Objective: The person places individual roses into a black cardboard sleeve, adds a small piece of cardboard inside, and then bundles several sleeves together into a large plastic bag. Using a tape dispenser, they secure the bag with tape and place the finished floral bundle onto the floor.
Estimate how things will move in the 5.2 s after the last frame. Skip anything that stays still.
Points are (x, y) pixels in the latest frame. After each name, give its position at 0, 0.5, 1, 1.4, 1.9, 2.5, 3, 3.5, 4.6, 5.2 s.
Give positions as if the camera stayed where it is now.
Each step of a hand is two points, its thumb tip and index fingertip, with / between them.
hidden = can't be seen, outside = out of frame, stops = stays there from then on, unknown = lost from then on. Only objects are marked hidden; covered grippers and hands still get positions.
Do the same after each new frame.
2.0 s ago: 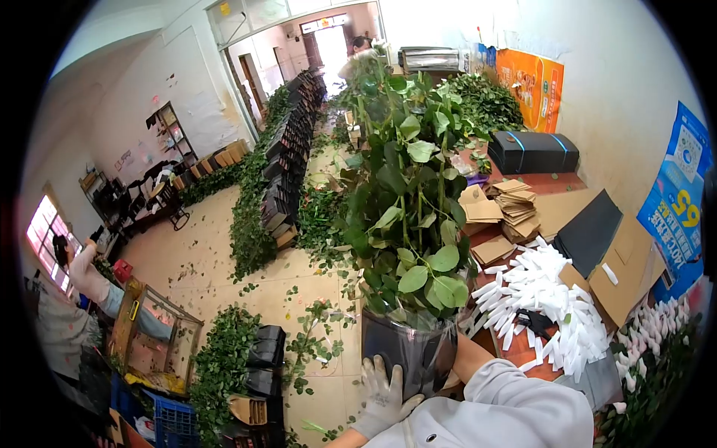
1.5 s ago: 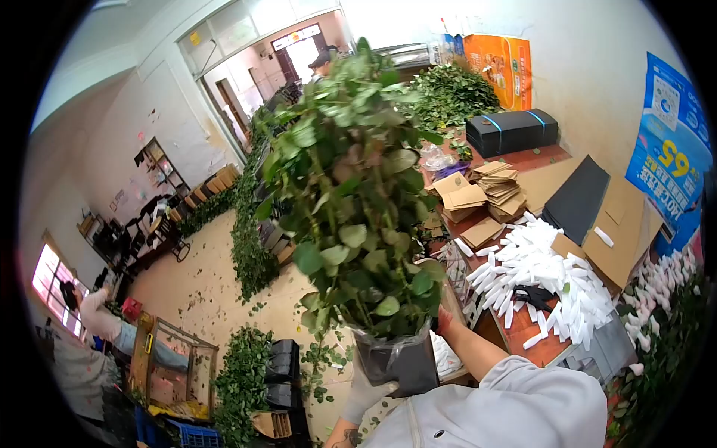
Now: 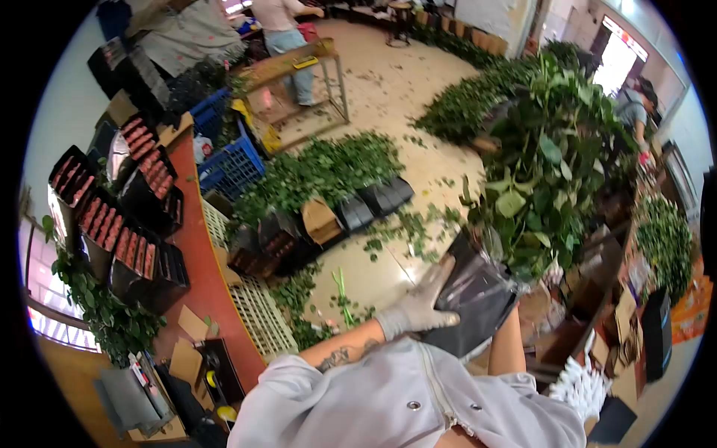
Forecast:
wrapped rose bundle in black sleeve: (518, 218) (384, 170) (340, 174) (345, 175) (345, 175) hidden hidden hidden hidden hidden
left hand: (454, 320)/(448, 258) (372, 218)/(349, 193) (350, 193)/(331, 186) (345, 204)/(339, 208) (349, 217)/(350, 218) (439, 304)/(442, 302) outside unknown
right hand: (506, 252)/(497, 247) (393, 171)/(384, 172) (362, 179)/(363, 183) (367, 195)/(374, 194) (443, 284)/(445, 291) (392, 401)/(387, 395) outside outside unknown

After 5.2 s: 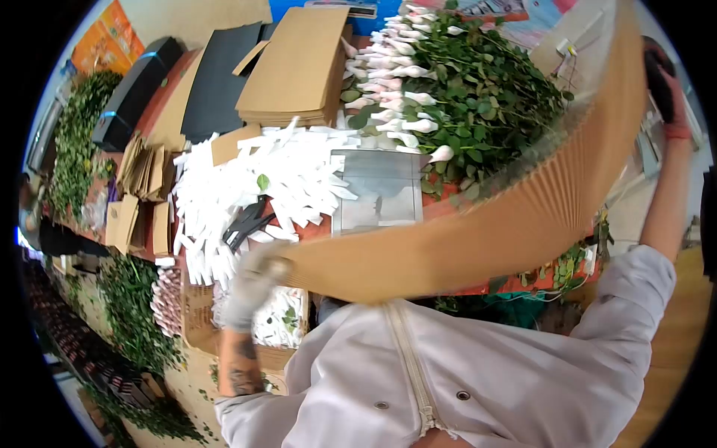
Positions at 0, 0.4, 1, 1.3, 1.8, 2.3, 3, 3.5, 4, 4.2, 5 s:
large brown corrugated cardboard sheet: (493, 241) (414, 142) (411, 167) (405, 168) (389, 205) (388, 200) (375, 185) (376, 178) stops
small brown cardboard strip: (233, 143) (233, 143) (233, 143) (233, 143) (233, 143) (233, 143) (233, 143) (233, 143) (233, 143) (232, 145) (447, 200)
left hand: (274, 267)/(274, 246) (361, 295)/(370, 293) (313, 225)/(317, 227) (325, 212)/(330, 194) (284, 179)/(283, 168) (295, 194)/(294, 184) (169, 233)/(142, 223) (126, 213)/(111, 206) (200, 154)/(179, 151) (217, 146)/(200, 144) (328, 228)/(332, 197)
right hand: (650, 61)/(638, 42) outside (383, 229)/(365, 211) (385, 227)/(364, 212) (383, 231)/(365, 220) (381, 230)/(361, 219) (383, 202)/(370, 195) (427, 195)/(407, 187) (446, 203)/(415, 188) (462, 201)/(434, 187) (450, 179)/(434, 180)

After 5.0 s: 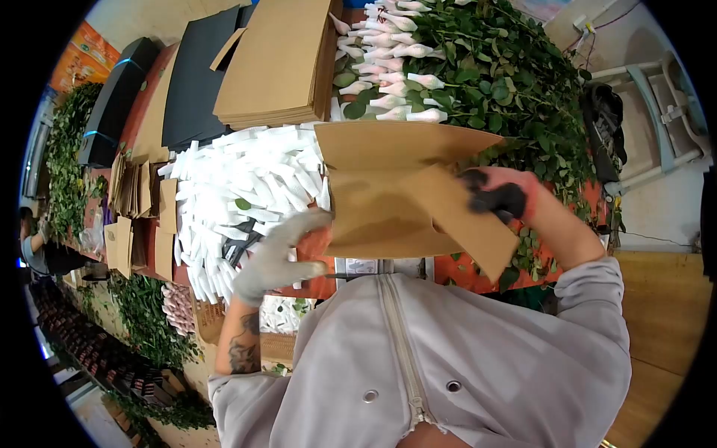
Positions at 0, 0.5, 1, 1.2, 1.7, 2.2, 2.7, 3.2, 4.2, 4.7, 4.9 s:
large brown corrugated cardboard sheet: (387, 193) (393, 215) (386, 218) (386, 220) (387, 241) (392, 226) stops
small brown cardboard strip: (462, 218) (371, 212) (362, 213) stops
bunch of roses with netted buds: hidden hidden hidden hidden hidden hidden (504, 129) (507, 118) (524, 72) (519, 79) (523, 68)
left hand: (327, 267)/(329, 224) (355, 272)/(360, 256) (325, 258)/(335, 248) (318, 206)/(320, 197) (324, 196)/(326, 184) (343, 237)/(351, 226) (435, 111)/(424, 100) (475, 69)/(470, 83) (478, 99)/(473, 92) (471, 104)/(468, 96) (510, 50)/(517, 61)
right hand: (466, 203)/(447, 197) (381, 206)/(381, 212) (372, 205)/(383, 214) (378, 210)/(392, 204) (389, 238)/(374, 219) (502, 169)/(497, 143) (503, 135)/(508, 117) (508, 122)/(514, 98) (526, 81)/(536, 57) (524, 89)/(528, 61) (520, 85)/(529, 52)

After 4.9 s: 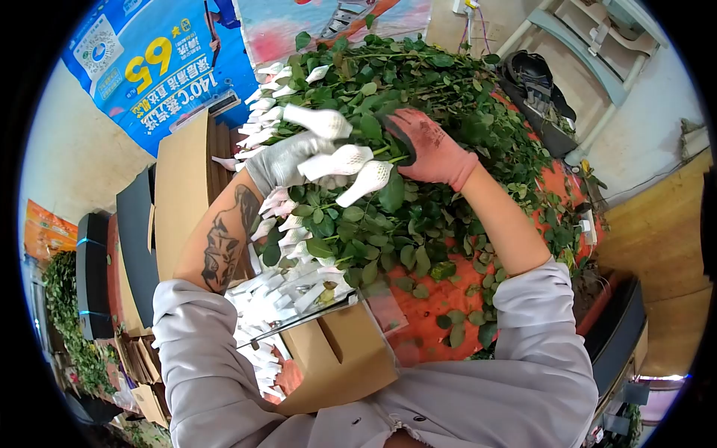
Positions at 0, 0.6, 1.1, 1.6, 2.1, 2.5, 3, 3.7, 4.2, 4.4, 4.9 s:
bunch of roses with netted buds: (381, 151) (649, 76) (383, 358) (331, 346) (326, 347) (326, 344) (322, 341) (323, 341) (331, 337) (325, 339) (326, 334)
left hand: (340, 159)/(367, 151) (325, 194)/(314, 192) (216, 243)/(214, 236) (272, 394)/(273, 376) (293, 368)/(295, 354) (288, 360)/(293, 346) (313, 371)/(302, 350) (318, 372)/(307, 349) (318, 369)/(307, 343) (313, 369)/(304, 345) (301, 373)/(299, 366)

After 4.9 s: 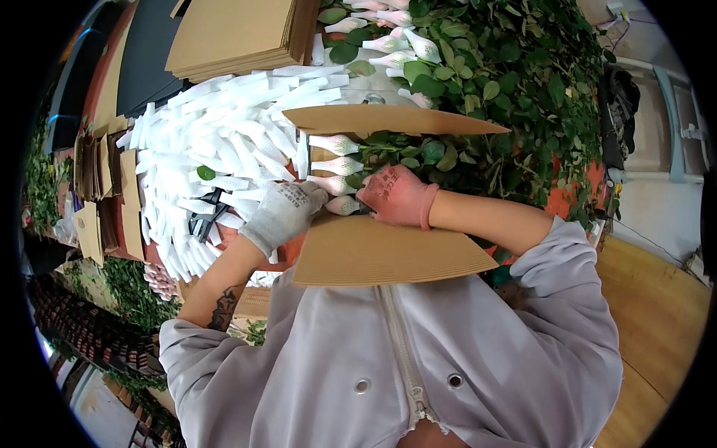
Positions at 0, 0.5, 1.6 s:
left hand: (316, 209)/(316, 199) (322, 213)/(335, 198) (347, 219)/(349, 208)
right hand: (374, 212)/(374, 197) (373, 214)/(372, 196) (370, 188)/(366, 179)

